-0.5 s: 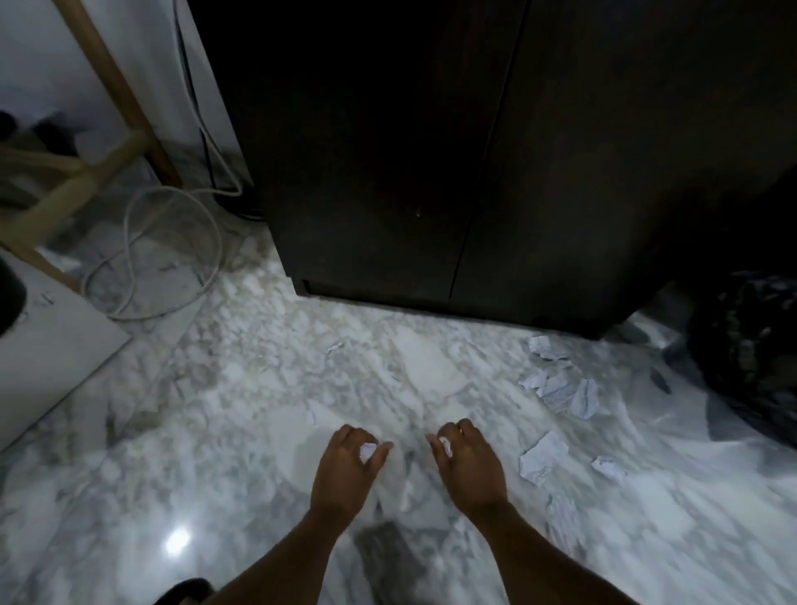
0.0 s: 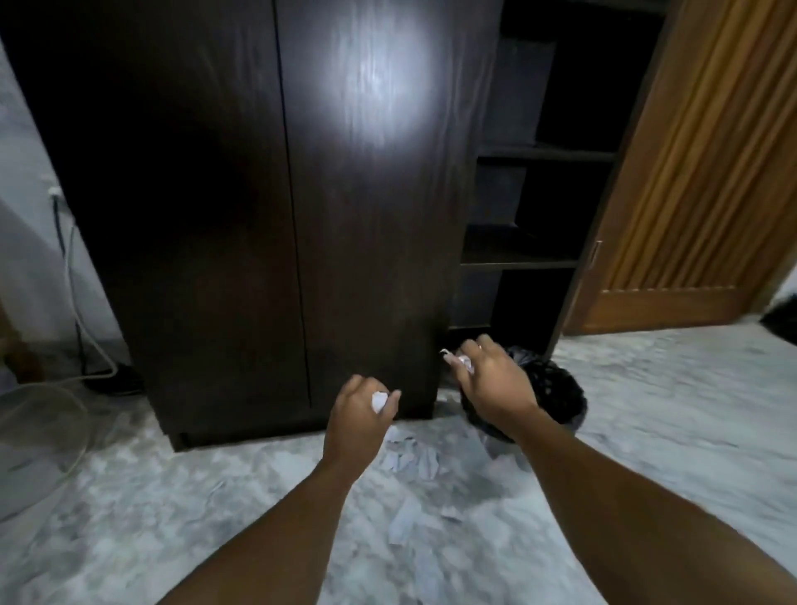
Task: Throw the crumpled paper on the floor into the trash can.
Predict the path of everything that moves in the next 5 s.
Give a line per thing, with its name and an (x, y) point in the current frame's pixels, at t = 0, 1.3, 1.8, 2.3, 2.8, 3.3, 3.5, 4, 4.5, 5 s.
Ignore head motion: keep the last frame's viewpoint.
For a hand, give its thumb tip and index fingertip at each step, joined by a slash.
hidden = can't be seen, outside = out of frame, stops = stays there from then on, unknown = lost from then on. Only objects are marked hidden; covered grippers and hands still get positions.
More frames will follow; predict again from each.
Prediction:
crumpled white paper: (380, 402) (506, 411) stops
crumpled white paper: (400, 460) (400, 460) (400, 460) (410, 460) (341, 485) (310, 483) (253, 502) (247, 529) (241, 560) (276, 544)
bunch of white paper scraps: (406, 520) (406, 520) (406, 520) (405, 524) (424, 517) (395, 469) (386, 466) (384, 484) (375, 502) (362, 500)
left hand: (395, 394)/(386, 406) (485, 345)/(480, 338) (376, 459)/(371, 440) (411, 468)/(414, 439) (334, 489)/(334, 475) (315, 474)/(314, 474) (263, 489)/(244, 470) (283, 504)/(291, 486) (249, 527)/(234, 530) (306, 528)/(278, 508)
right hand: (449, 357)/(465, 365) (531, 327)/(529, 340) (421, 500)/(433, 476) (403, 542)/(405, 499) (433, 500)/(427, 496) (384, 474)/(394, 432) (376, 466)/(381, 429) (377, 482)/(369, 459) (371, 523)/(362, 471) (350, 502)/(354, 473)

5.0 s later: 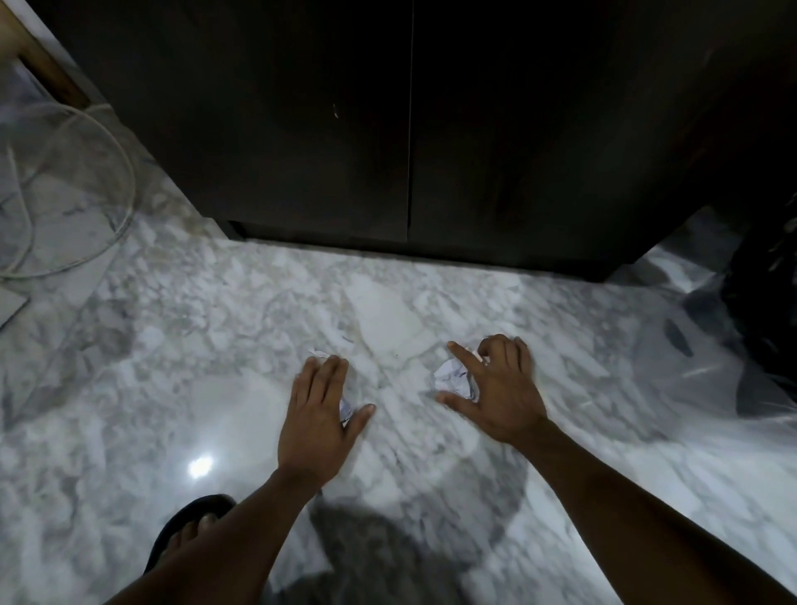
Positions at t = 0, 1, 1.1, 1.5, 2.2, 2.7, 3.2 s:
crumpled white paper: (336, 397) (348, 410) (349, 409) (360, 418) (365, 428) (380, 367) outside
bunch of white paper scraps: (457, 378) (456, 393) (458, 394) (456, 410) (456, 422) (485, 374) outside
left hand: (373, 401)/(342, 359) (374, 406)/(350, 390) (385, 415)/(348, 393) (380, 404)/(364, 418) (395, 420)/(368, 415) (406, 360)/(386, 371) outside
right hand: (441, 391)/(454, 343) (439, 401)/(447, 368) (446, 395)/(450, 376) (435, 407)/(458, 409) (438, 419)/(457, 413) (462, 356)/(482, 380) outside

